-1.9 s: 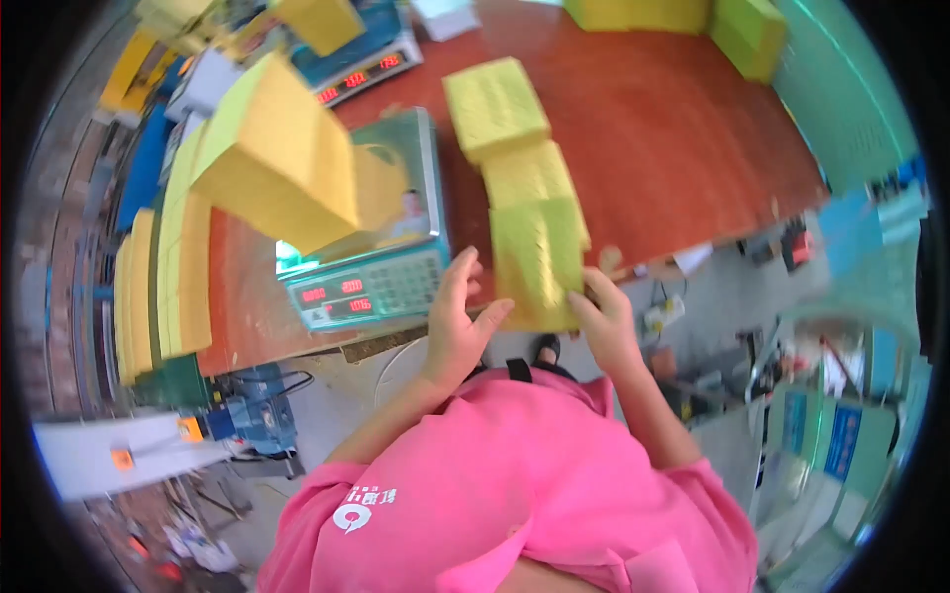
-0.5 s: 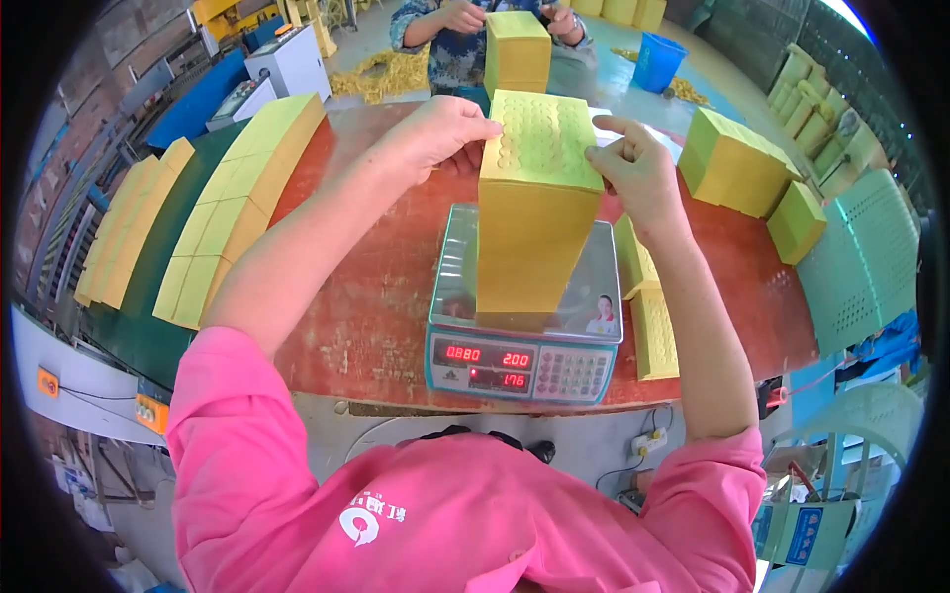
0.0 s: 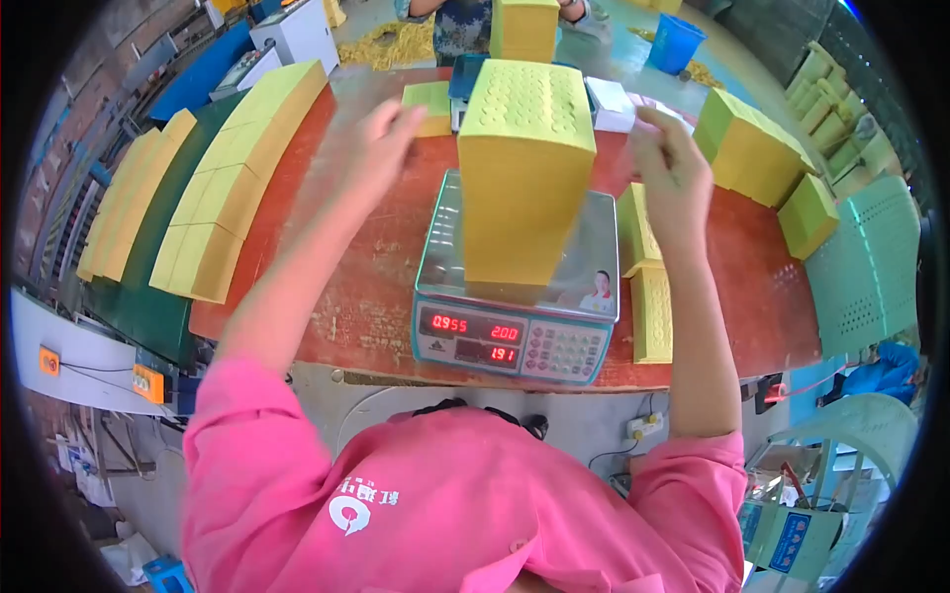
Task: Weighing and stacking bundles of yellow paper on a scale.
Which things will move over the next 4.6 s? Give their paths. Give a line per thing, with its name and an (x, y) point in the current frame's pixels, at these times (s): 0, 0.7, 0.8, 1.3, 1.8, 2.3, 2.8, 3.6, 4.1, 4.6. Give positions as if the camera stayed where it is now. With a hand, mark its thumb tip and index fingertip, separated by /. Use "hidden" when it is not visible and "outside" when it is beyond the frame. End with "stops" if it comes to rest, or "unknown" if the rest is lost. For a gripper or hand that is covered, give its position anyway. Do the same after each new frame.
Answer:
thin sheaf of yellow paper: hidden hidden hidden hidden (670, 304) (676, 308) (653, 353) (531, 74) (531, 98) (532, 100)
left hand: (419, 121)/(414, 133) (330, 328)/(314, 312) (330, 328)/(313, 312) (389, 318)/(383, 304) (650, 352)/(660, 335) (657, 346)/(658, 342) (631, 373)/(631, 357) (490, 60)/(467, 83) (485, 83)/(473, 102) (459, 97)/(449, 107)
right hand: (640, 144)/(644, 122) (723, 329)/(722, 321) (723, 329)/(722, 321) (716, 328)/(716, 321) (715, 326)/(715, 321) (719, 333)/(717, 327) (670, 388)/(668, 372) (587, 89)/(592, 66) (583, 115)/(590, 93) (595, 124)/(600, 104)

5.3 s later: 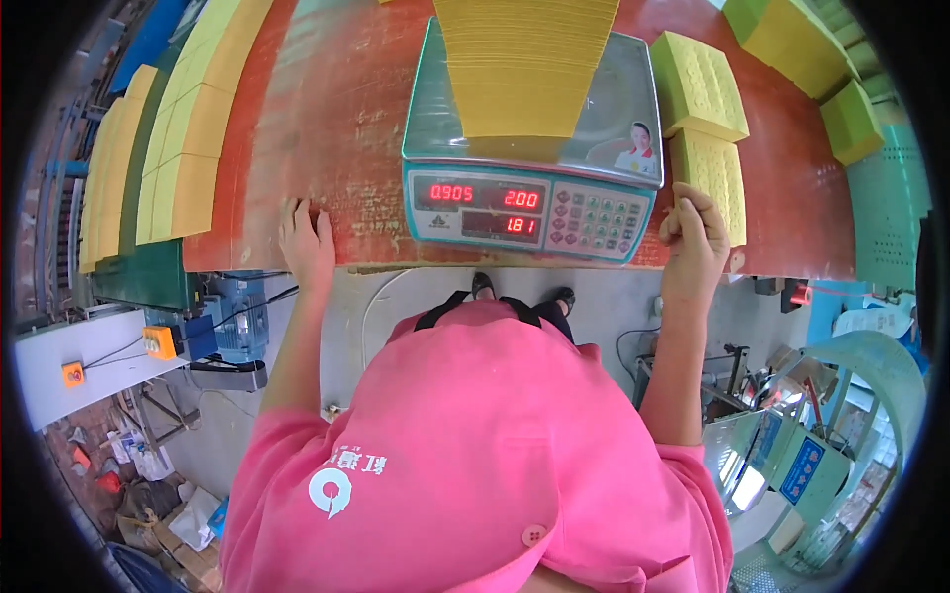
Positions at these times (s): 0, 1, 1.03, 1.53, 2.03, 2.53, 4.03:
tall stack of yellow paper: (522, 62) (522, 62) (522, 62) (522, 42) (539, 73) (830, 136) (840, 115)
left hand: (322, 216)/(306, 201) outside outside outside outside/(453, 9) (812, 83)/(787, 94) (626, 87)/(584, 71)
right hand: (686, 204)/(678, 187) outside outside (599, 40)/(560, 50) (565, 188)/(529, 184) (801, 191)/(785, 181) (819, 130)/(809, 118)

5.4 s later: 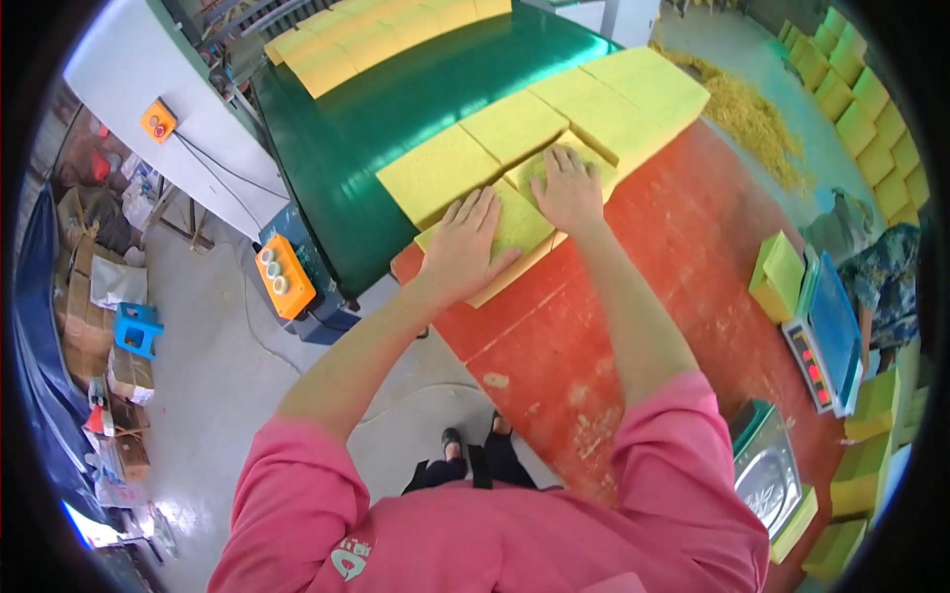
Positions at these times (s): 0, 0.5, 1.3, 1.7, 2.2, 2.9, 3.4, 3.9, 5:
yellow paper bundle: (487, 242) (534, 475) (541, 522) (775, 551) (780, 532) (762, 529) (762, 529) (762, 529) (750, 522)
yellow paper bundle: (561, 178) (662, 388) (669, 436) (669, 436) (688, 438) (604, 441) (579, 499) (831, 534) (819, 496)
left hand: (517, 253)/(495, 199) (572, 485)/(580, 417) (520, 505)/(546, 448) (752, 490)/(762, 491) (672, 454)/(703, 396) (532, 440)/(528, 403) (538, 498)/(566, 455) (849, 512)/(839, 493) (820, 468)/(816, 446)
right hand: (536, 181)/(553, 153) (631, 387)/(665, 356) (535, 541)/(547, 516) (758, 570)/(786, 549) (758, 539)/(790, 520) (620, 463)/(637, 438) (578, 524)/(605, 499) (831, 550)/(825, 530) (807, 524)/(806, 496)

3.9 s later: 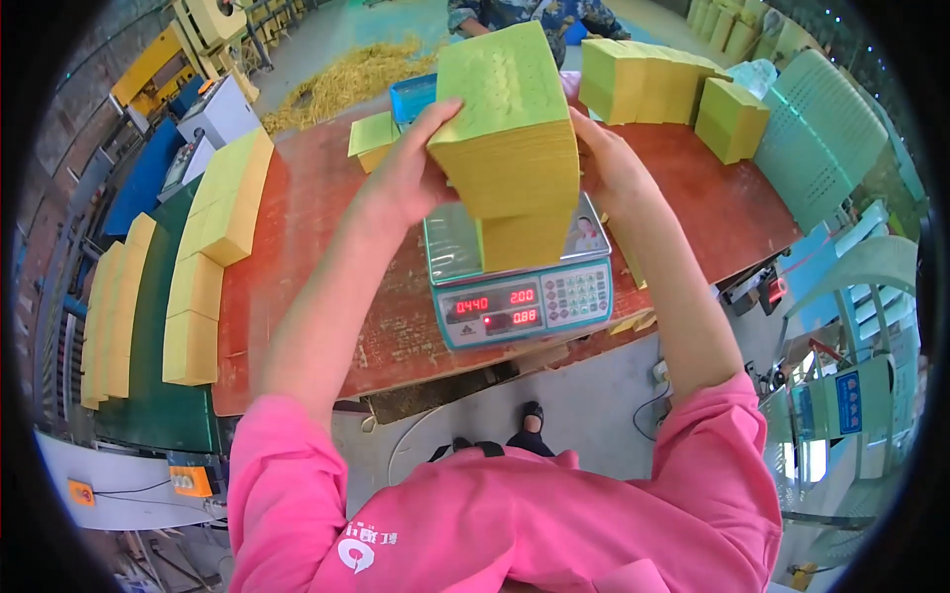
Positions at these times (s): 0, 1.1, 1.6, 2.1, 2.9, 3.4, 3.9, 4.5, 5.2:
yellow paper bundle: (522, 234) (519, 228) (510, 202) (517, 195) stops
yellow paper bundle: (505, 122) (513, 141) (493, 115) (511, 131) stops
thin sheaf of yellow paper: hidden hidden hidden hidden hidden (663, 230) (656, 232) (670, 268) (509, 55)
left hand: (451, 105)/(477, 118) (453, 145)/(467, 145) (452, 141)/(475, 141) (371, 279)/(402, 257) (394, 244)/(437, 236) (660, 271)/(659, 255) (658, 273)/(659, 262) (668, 297)/(658, 280) (478, 44)/(467, 62)
right hand: (572, 114)/(547, 129) (572, 154)/(554, 155) (546, 125)/(519, 129) (632, 201)/(597, 194) (633, 230)/(599, 226) (701, 269)/(678, 262) (732, 273)/(717, 271) (685, 286)/(675, 282) (557, 57)/(550, 36)

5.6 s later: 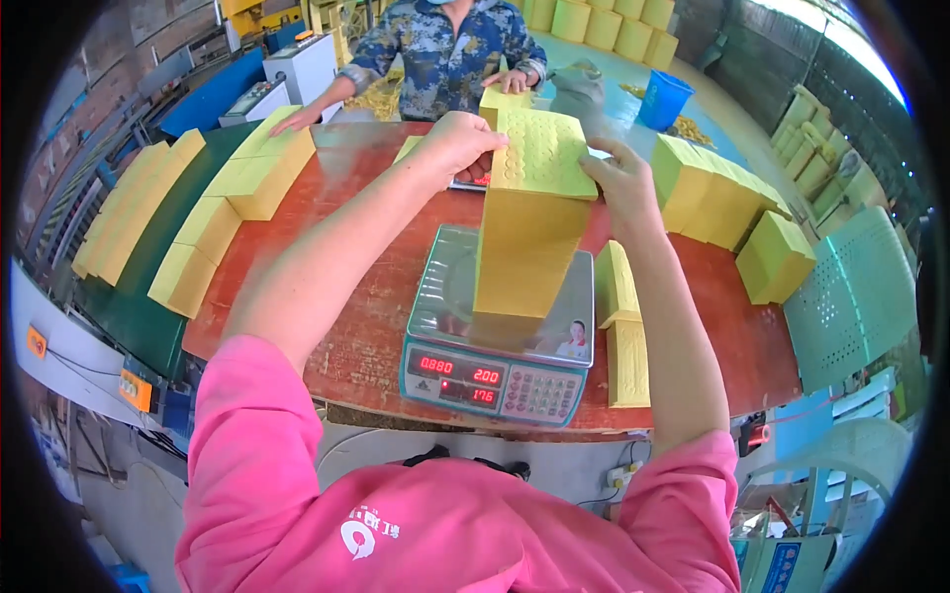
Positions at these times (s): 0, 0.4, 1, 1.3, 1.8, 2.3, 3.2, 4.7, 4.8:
yellow paper bundle: (520, 279) (520, 279) (520, 279) (520, 279) (520, 279) (520, 279) (488, 325) (726, 291) (733, 292)
yellow paper bundle: (533, 212) (533, 212) (533, 212) (533, 212) (533, 212) (533, 212) (509, 236) (737, 244) (743, 245)
left hand: (510, 137)/(495, 151) (510, 141)/(495, 156) (498, 138)/(481, 148) (436, 210)/(438, 238) (357, 314)/(372, 335) (369, 312)/(385, 331) (524, 179)/(522, 200) (747, 240)/(734, 248) (753, 234)/(739, 244)
right hand: (582, 159)/(587, 145) (586, 166)/(592, 151) (583, 172)/(589, 162) (626, 214)/(620, 202) (610, 309)/(601, 298) (612, 314)/(604, 303) (568, 246)/(547, 237) (743, 293)/(729, 295) (750, 291)/(742, 292)

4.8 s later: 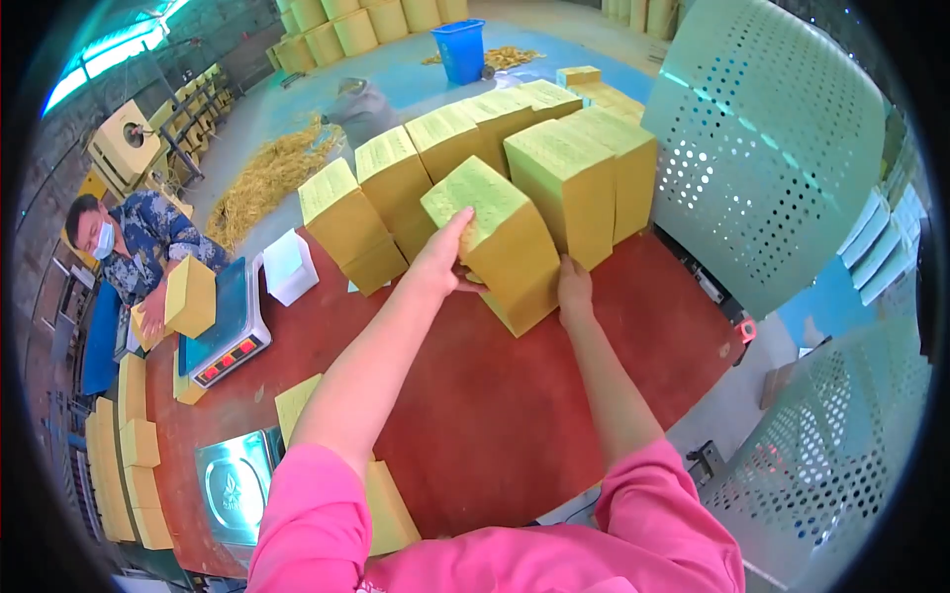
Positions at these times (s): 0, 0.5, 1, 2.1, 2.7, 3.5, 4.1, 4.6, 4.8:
yellow paper bundle: (520, 289) (522, 267) (497, 263) stops
yellow paper bundle: (485, 222) (490, 199) (298, 372) stops
yellow paper bundle: (140, 442) (140, 442) (140, 442) (143, 447) (172, 507) (182, 523) (204, 509) stops
yellow paper bundle: (152, 532) (152, 532) (152, 532) (152, 532) (152, 532) (152, 532) (152, 532) (158, 533) (163, 549)
left hand: (473, 206)/(481, 223) (491, 177)/(496, 199) (338, 354)/(338, 318) (138, 438)/(131, 430) (184, 515)/(164, 491) (184, 526)/(194, 506) (147, 531)/(138, 528) (154, 536)/(162, 528) (175, 545)/(182, 533)
right hand: (560, 257)/(559, 257) (535, 297)/(541, 289) (458, 344)/(448, 337) (214, 546)/(206, 539) (230, 572)/(230, 571) (199, 556)/(179, 526) (164, 538)/(142, 521) (162, 561)/(151, 549) (163, 554)/(148, 538)

